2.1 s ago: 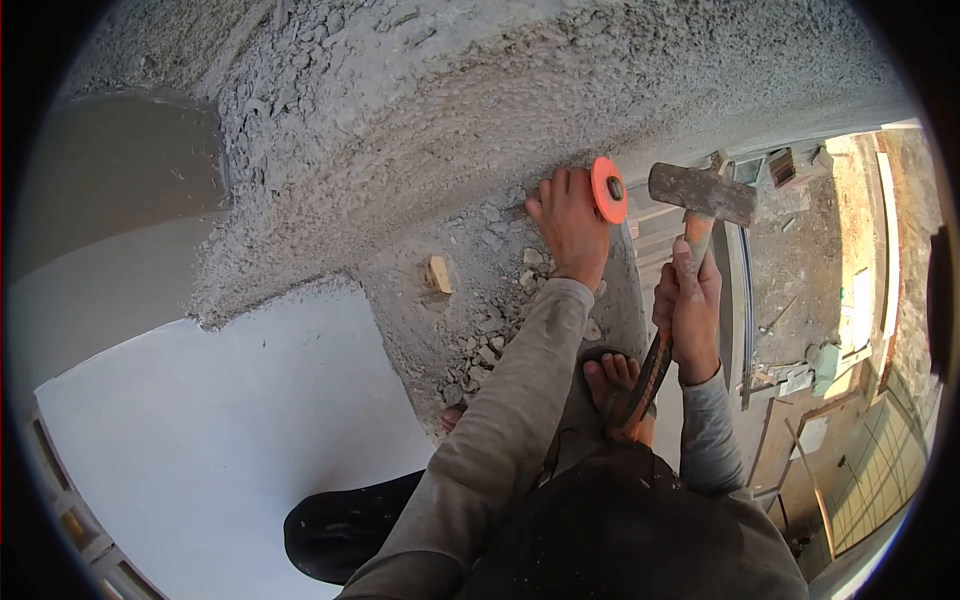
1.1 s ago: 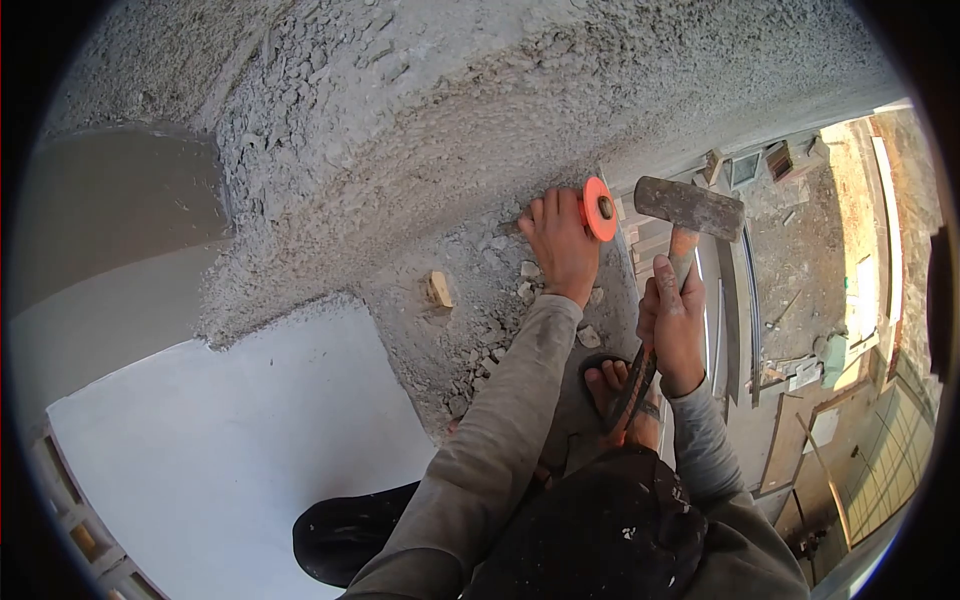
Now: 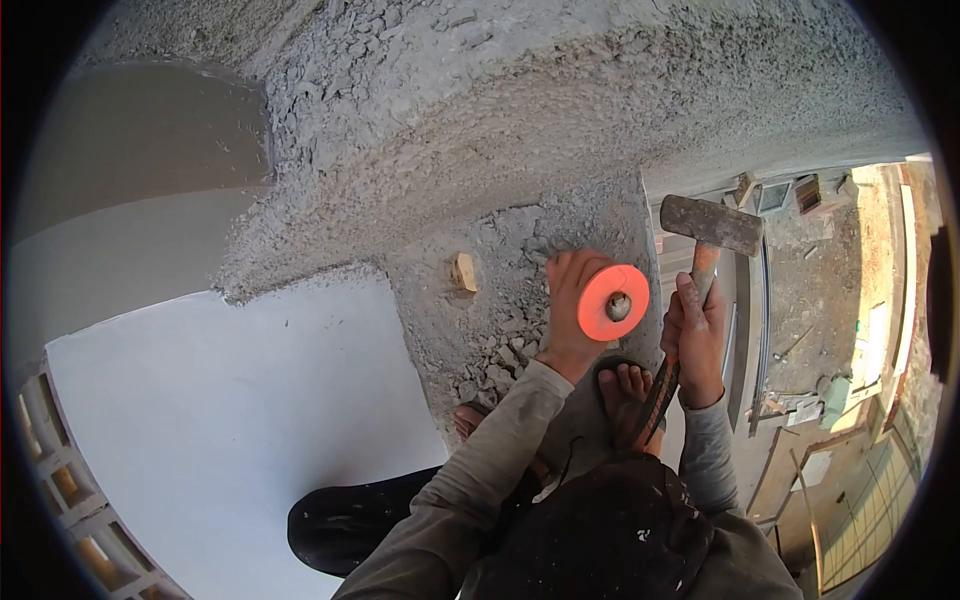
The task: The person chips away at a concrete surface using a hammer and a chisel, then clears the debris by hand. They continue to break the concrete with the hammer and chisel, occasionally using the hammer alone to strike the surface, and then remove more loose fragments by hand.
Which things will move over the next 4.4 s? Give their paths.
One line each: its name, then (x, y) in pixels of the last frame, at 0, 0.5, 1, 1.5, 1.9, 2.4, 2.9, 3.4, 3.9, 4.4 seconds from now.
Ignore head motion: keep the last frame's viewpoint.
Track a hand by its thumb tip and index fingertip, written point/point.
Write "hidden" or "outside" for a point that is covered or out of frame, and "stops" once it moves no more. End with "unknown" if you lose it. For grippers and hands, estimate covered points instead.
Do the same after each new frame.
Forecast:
sledge hammer with orange and black handle: (699, 282) (665, 298) (671, 290) (639, 292) (614, 318) (463, 379) (472, 323) (469, 333) (498, 327) (482, 363)
chisel with orange hand guard: (610, 301) (407, 293) (390, 308) (478, 304) (499, 245) (452, 247) (454, 247) (460, 239) (483, 284) (351, 381)
left hand: (622, 291)/(617, 271) (391, 258)/(418, 264) (384, 273)/(402, 286) (512, 283)/(502, 284) (537, 226)/(502, 216) (504, 211)/(470, 212) (501, 214)/(471, 210) (508, 207)/(478, 205) (535, 258)/(499, 244) (380, 377)/(370, 367)
right hand: (683, 276)/(681, 286) (650, 298)/(655, 298) (658, 292)/(663, 301) (636, 292)/(644, 301) (642, 292)/(646, 301) (512, 381)/(556, 313) (517, 293)/(540, 286) (505, 296)/(538, 295) (538, 298)/(557, 295) (536, 361)/(514, 338)

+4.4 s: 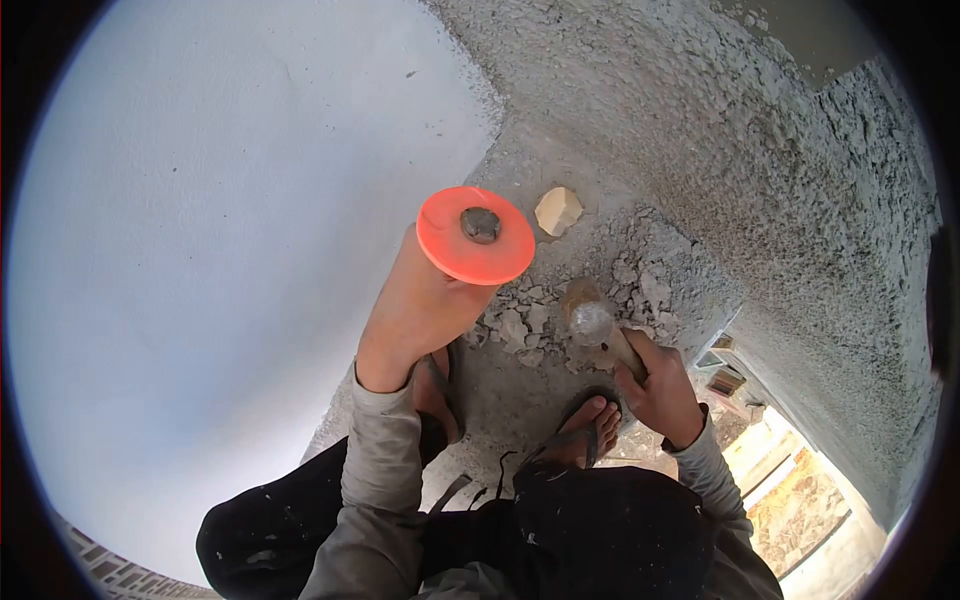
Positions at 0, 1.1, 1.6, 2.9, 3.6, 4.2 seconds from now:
sledge hammer with orange and black handle: (622, 351) (444, 388) (444, 359) stops
chisel with orange hand guard: (474, 240) (360, 426) (359, 420) (345, 405) stops
small concrete fragment: hidden hidden hidden hidden (593, 221) (621, 260)
left hand: (504, 266)/(501, 242) (374, 428)/(373, 422) (371, 414)/(373, 420) (469, 344)/(442, 290) (486, 335)/(467, 277) (488, 333)/(468, 277)
right hand: (622, 371)/(618, 336) (411, 399)/(408, 391) (549, 281)/(544, 267) (613, 320)/(650, 279) (599, 230)/(608, 219) (620, 260)/(619, 240)

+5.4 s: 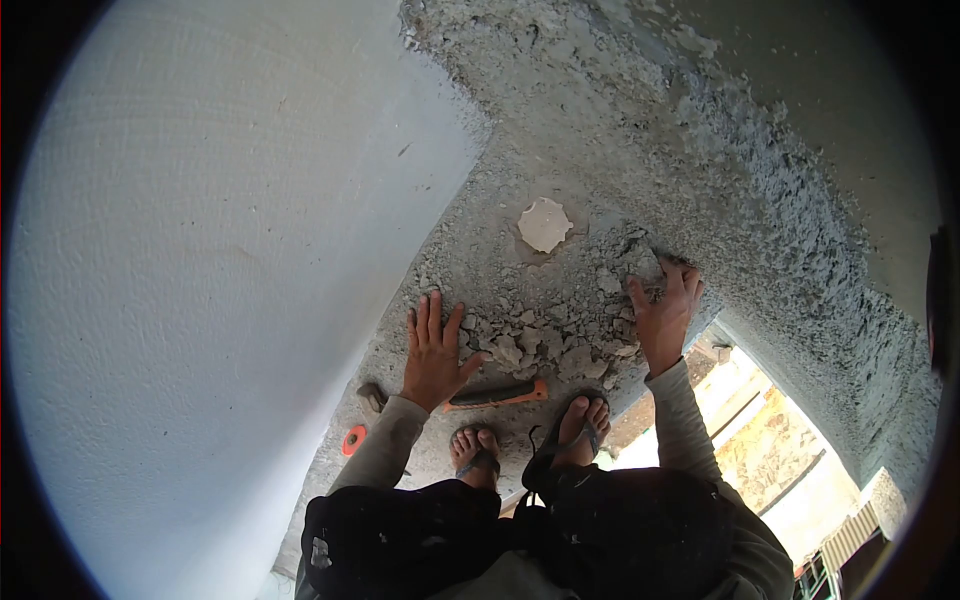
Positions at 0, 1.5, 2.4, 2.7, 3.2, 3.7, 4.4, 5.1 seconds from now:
angular concrete fragment: (645, 265) (541, 222) hidden hidden hidden hidden hidden hidden
large flat concrete chunk: (579, 361) (579, 361) (579, 361) (579, 361) (579, 361) (579, 361) (593, 352) (571, 282)
right hand: (639, 284)/(667, 255) (547, 224)/(552, 218) (604, 254)/(602, 236) (625, 309)/(628, 290) (609, 344)/(658, 307) (574, 368)/(614, 319) (586, 360)/(583, 338) (560, 290)/(571, 263)

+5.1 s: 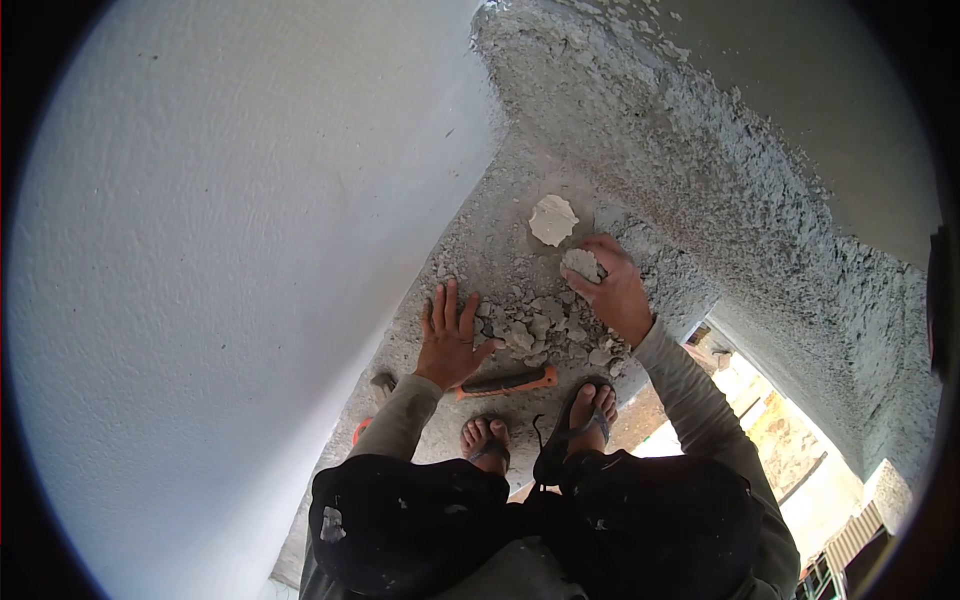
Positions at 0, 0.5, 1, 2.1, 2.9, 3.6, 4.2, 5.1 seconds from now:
large flat concrete chunk: (581, 265) (558, 223) (574, 208) (580, 205) hidden hidden hidden hidden
right hand: (570, 274)/(580, 250) (552, 232)/(550, 210) (568, 217)/(569, 198) (573, 216)/(571, 194) (582, 218)/(579, 200) (618, 244)/(610, 234) (579, 337)/(605, 293) (596, 366)/(593, 339)

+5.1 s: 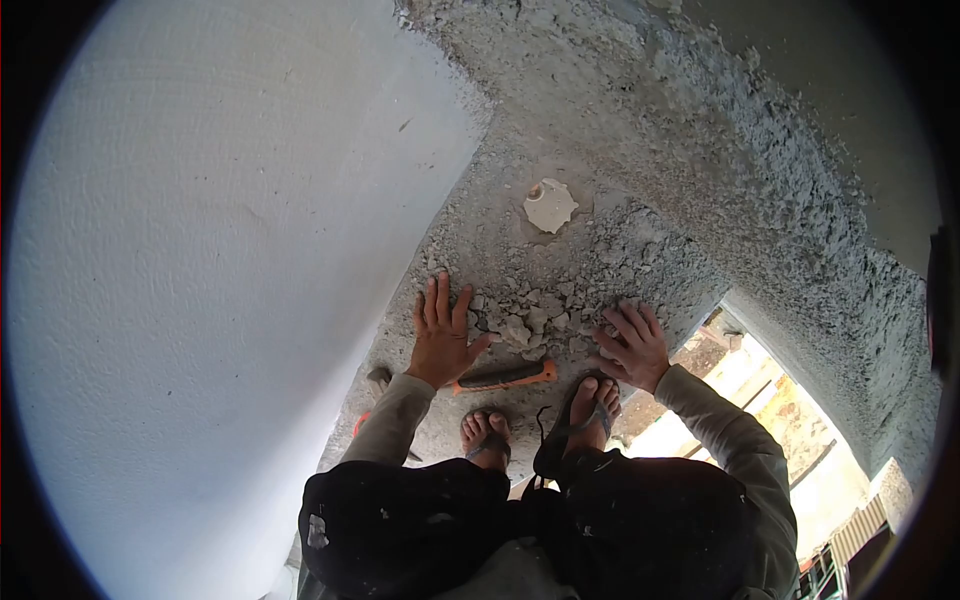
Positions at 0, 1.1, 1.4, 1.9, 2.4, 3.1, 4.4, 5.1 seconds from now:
rounded concrete fragment: hidden (587, 252) (552, 200) hidden hidden hidden hidden hidden
handful of concrete rubble: hidden hidden hidden hidden hidden (573, 320) (559, 327) (567, 294)
right hand: (597, 360)/(594, 333) (565, 262)/(572, 231) (545, 224)/(539, 189) (574, 210)/(571, 188) (632, 311)/(621, 299) (605, 358)/(640, 317) (566, 350)/(541, 339) (555, 305)/(551, 280)

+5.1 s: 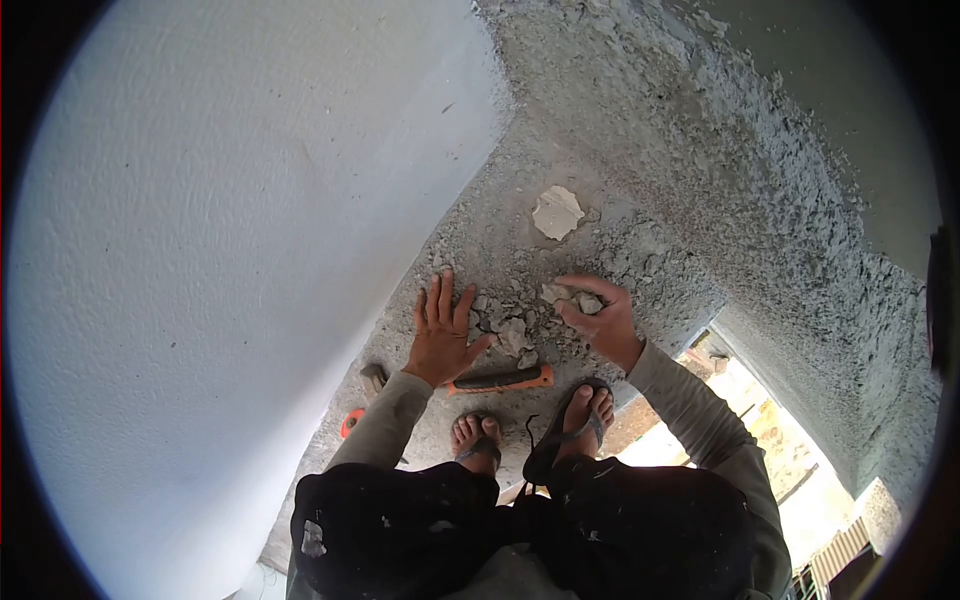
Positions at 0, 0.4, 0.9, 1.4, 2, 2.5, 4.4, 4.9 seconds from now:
handful of concrete rubble: (571, 298) (602, 292) (601, 301) (599, 308) (589, 196) (593, 198) hidden hidden
right hand: (560, 308)/(558, 284) (617, 281)/(589, 260) (633, 262)/(601, 278) (624, 273)/(604, 282) (567, 180)/(563, 180) (570, 184)/(566, 183) (609, 251)/(597, 242) (585, 361)/(610, 323)

